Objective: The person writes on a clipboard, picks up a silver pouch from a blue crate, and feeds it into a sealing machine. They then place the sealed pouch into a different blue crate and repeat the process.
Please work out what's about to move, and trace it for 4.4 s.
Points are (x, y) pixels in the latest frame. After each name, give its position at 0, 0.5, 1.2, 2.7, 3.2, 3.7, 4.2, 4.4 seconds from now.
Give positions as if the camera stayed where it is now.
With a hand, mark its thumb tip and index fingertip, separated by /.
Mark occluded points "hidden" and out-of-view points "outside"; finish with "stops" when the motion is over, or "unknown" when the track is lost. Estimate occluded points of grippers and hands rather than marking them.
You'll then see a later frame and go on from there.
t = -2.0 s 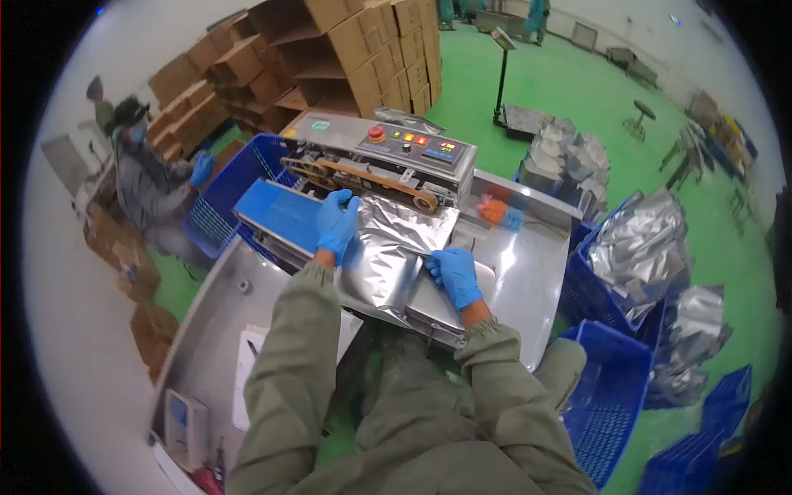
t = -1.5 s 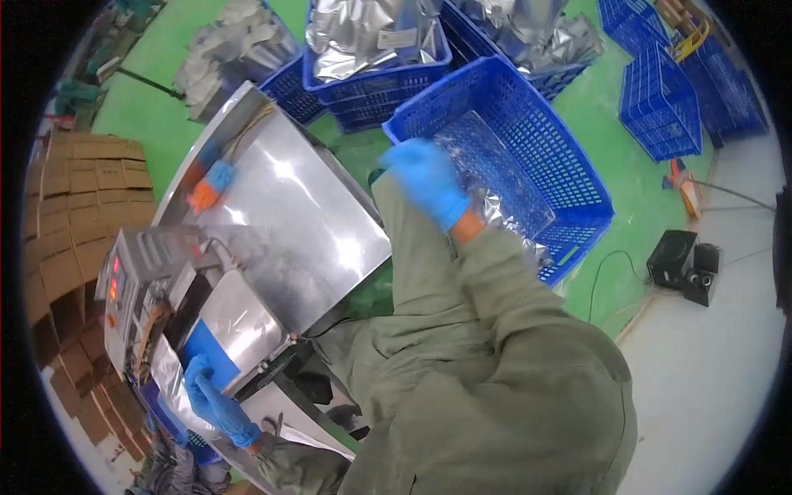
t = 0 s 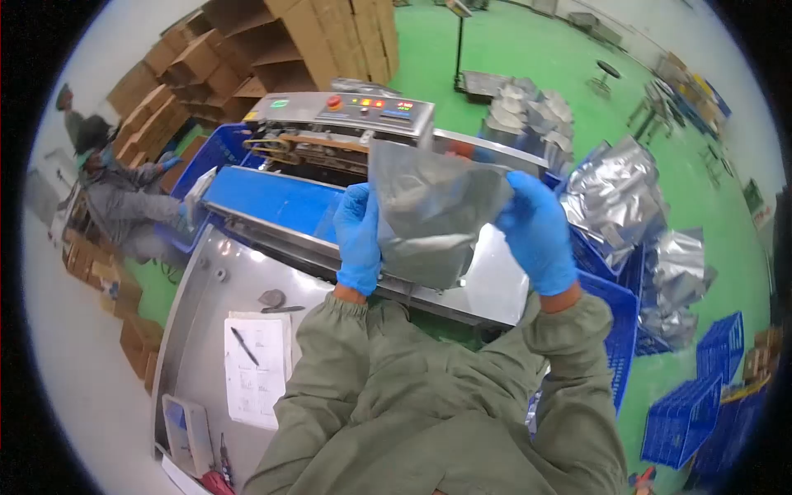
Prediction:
silver foil pouch: (431, 213) (427, 192) (407, 229) (199, 186) stops
silver foil pouch: hidden hidden hidden (535, 371) (602, 325) (504, 205) (463, 196) (448, 193)
left hand: (378, 193)/(382, 190) (353, 159)/(358, 166) (367, 183)/(364, 193) (448, 244)/(448, 245) (517, 292)/(522, 278) (441, 192)/(449, 185) (398, 181)/(405, 181) (387, 176)/(393, 178)
right hand: (517, 179)/(509, 184) (481, 205)/(479, 209) (454, 213)/(451, 222) (547, 377)/(547, 381) (629, 331)/(624, 342) (587, 209)/(571, 211) (546, 203)/(542, 204) (499, 212)/(504, 206)

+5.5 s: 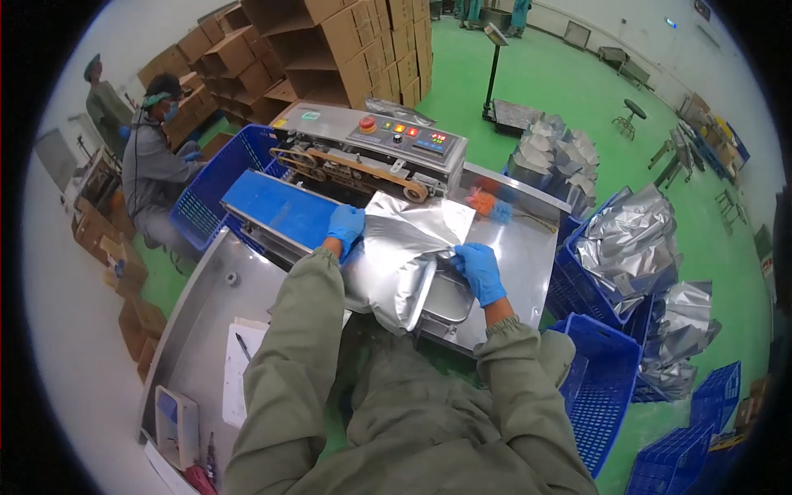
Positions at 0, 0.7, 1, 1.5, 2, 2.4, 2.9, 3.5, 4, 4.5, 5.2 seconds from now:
silver foil pouch: (406, 257) (411, 256) (210, 174) (210, 174) (210, 174) (210, 174) (210, 174) hidden hidden hidden hidden
silver foil pouch: (562, 424) (562, 424) (533, 425) (617, 377) (580, 292) (446, 244) (451, 239) (432, 267) (386, 241) (473, 272) (472, 273)
silver foil pouch: hidden hidden hidden (538, 440) (538, 440) (538, 440) (538, 440) (538, 440) (538, 440) (538, 440) (566, 424)
left hand: (362, 210)/(357, 218) (428, 279)/(427, 277) (477, 289)/(474, 287) (534, 340)/(542, 332) (512, 237)/(516, 233) (392, 214)/(398, 215) (408, 193)/(408, 204) (400, 215)/(394, 225) (364, 200)/(357, 188) (468, 275)/(461, 273) (503, 301)/(501, 301)
right hand: (459, 249)/(454, 256) (590, 379)/(588, 379) (543, 431)/(545, 432) (624, 400)/(623, 399) (657, 269)/(655, 257) (495, 249)/(509, 236) (509, 251)/(506, 261) (489, 257)/(488, 270) (412, 238)/(414, 241) (567, 431)/(568, 432) (583, 430)/(580, 432)

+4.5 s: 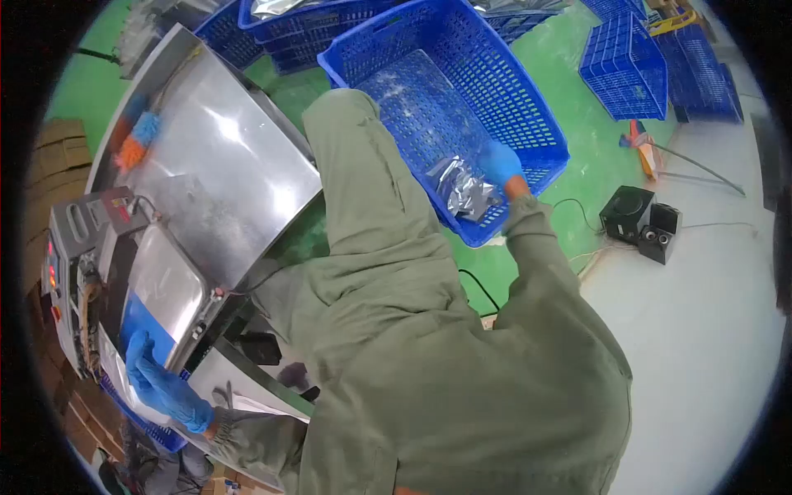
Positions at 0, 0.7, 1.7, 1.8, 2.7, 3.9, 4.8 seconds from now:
silver foil pouch: (126, 381) (124, 421) hidden hidden hidden hidden hidden
silver foil pouch: (460, 186) (460, 170) (114, 444) (114, 436) (149, 321) (136, 380) (119, 430)
silver foil pouch: hidden (471, 201) (471, 201) (471, 201) (471, 201) (471, 201) (477, 152)
left hand: (137, 352)/(142, 334) (160, 319)/(166, 303) (101, 419)/(99, 415) (102, 420)/(100, 415) (116, 300)/(125, 301) (152, 352)/(155, 339) (216, 269)/(222, 260)
right hand: (478, 152)/(482, 150) (491, 145)/(492, 147) (60, 360)/(76, 365) (92, 357)/(92, 348) (138, 222)/(153, 225) (507, 171)/(512, 167) (520, 134)/(517, 127)

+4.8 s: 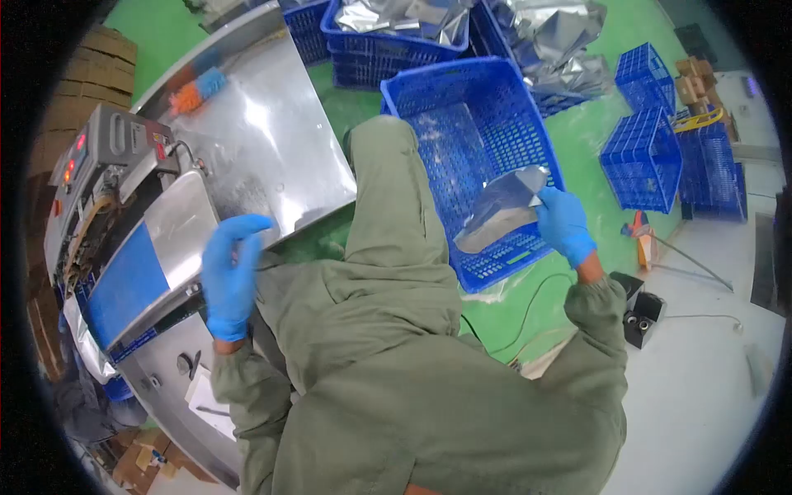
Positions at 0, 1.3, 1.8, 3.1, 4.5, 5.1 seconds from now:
silver foil pouch: (501, 210) (88, 307) (161, 249) (107, 353) hidden hidden
empty blue plastic crate: (476, 167) (476, 167) (476, 167) (485, 168) (604, 157) (607, 140)
left hand: (254, 233)/(260, 227) (68, 275)/(73, 270) (136, 221)/(143, 224) (96, 245)/(105, 238) (310, 101)/(306, 109) (244, 132)/(247, 137)
right hand: (540, 204)/(539, 198) (145, 227)/(155, 226) (195, 158)/(205, 166) (527, 264)/(547, 273) (606, 189)/(603, 204) (469, 55)/(469, 51)

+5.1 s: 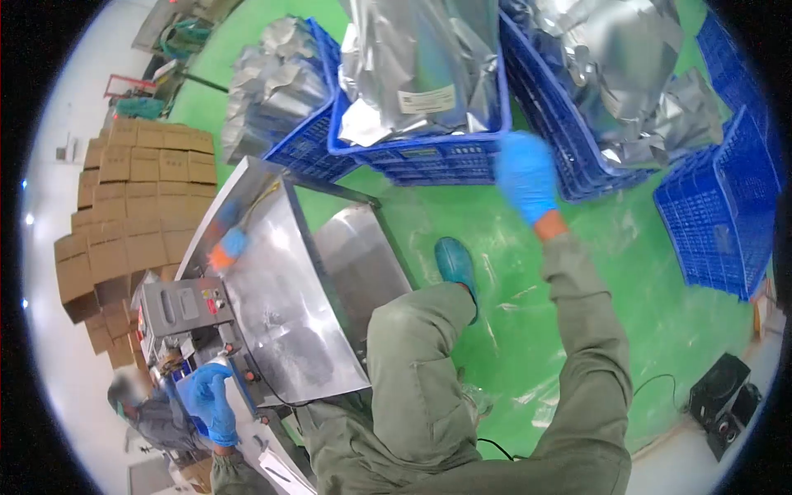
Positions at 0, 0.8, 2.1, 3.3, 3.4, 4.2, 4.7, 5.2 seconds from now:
blue crate full of foil pouches: (421, 99) (401, 86) (531, 274) outside stops
silver foil pouch with white label: hidden hidden hidden (612, 469) (612, 469) (587, 493) hidden (177, 435)
left hand: (219, 377)/(223, 379) (205, 431)/(210, 432) (227, 464)/(234, 464) (210, 445)/(217, 443) (210, 449)/(217, 448) (232, 453)/(239, 453) (226, 466)/(222, 459) (169, 436)/(164, 423)
right hand: (507, 153)/(507, 144) (393, 150)/(399, 147) (571, 402)/(582, 394) (543, 474)/(552, 462) (517, 460)/(532, 446) (563, 466)/(572, 462) unknown

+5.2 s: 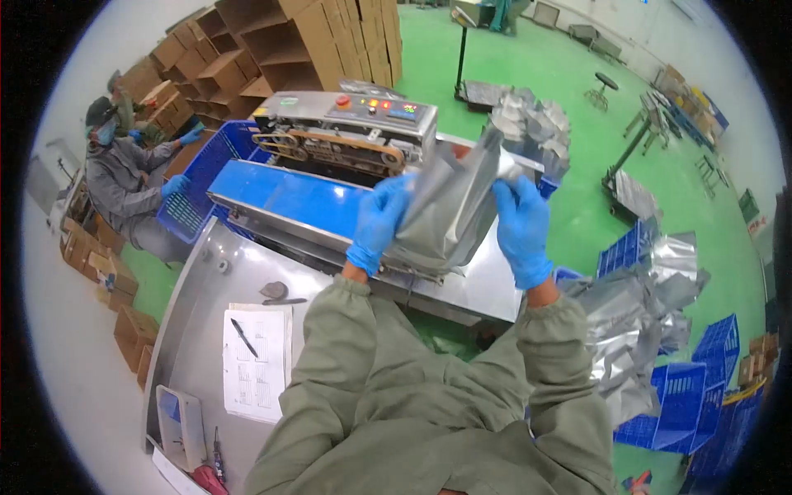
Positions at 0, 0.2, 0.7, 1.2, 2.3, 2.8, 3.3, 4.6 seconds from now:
silver foil pouch with white label: (452, 208) (449, 204) (450, 205) (420, 231) (258, 182) (258, 182) (258, 182) hidden
silver foil pouch: hidden hidden hidden hidden (608, 383) (582, 233) (456, 197) (355, 210)
left hand: (403, 190)/(410, 179) (401, 181)/(407, 177) (393, 162)/(393, 175) (379, 180)/(376, 192) (378, 154)/(380, 147) (524, 209)/(533, 201) (394, 167)/(396, 174) (327, 159)/(319, 153)
right hand: (500, 187)/(499, 185) (494, 202)/(495, 196) (502, 201)/(496, 207) (472, 207)/(468, 218) (609, 370)/(609, 374) (600, 266)/(610, 265) (505, 218)/(506, 218) (399, 199)/(399, 208)

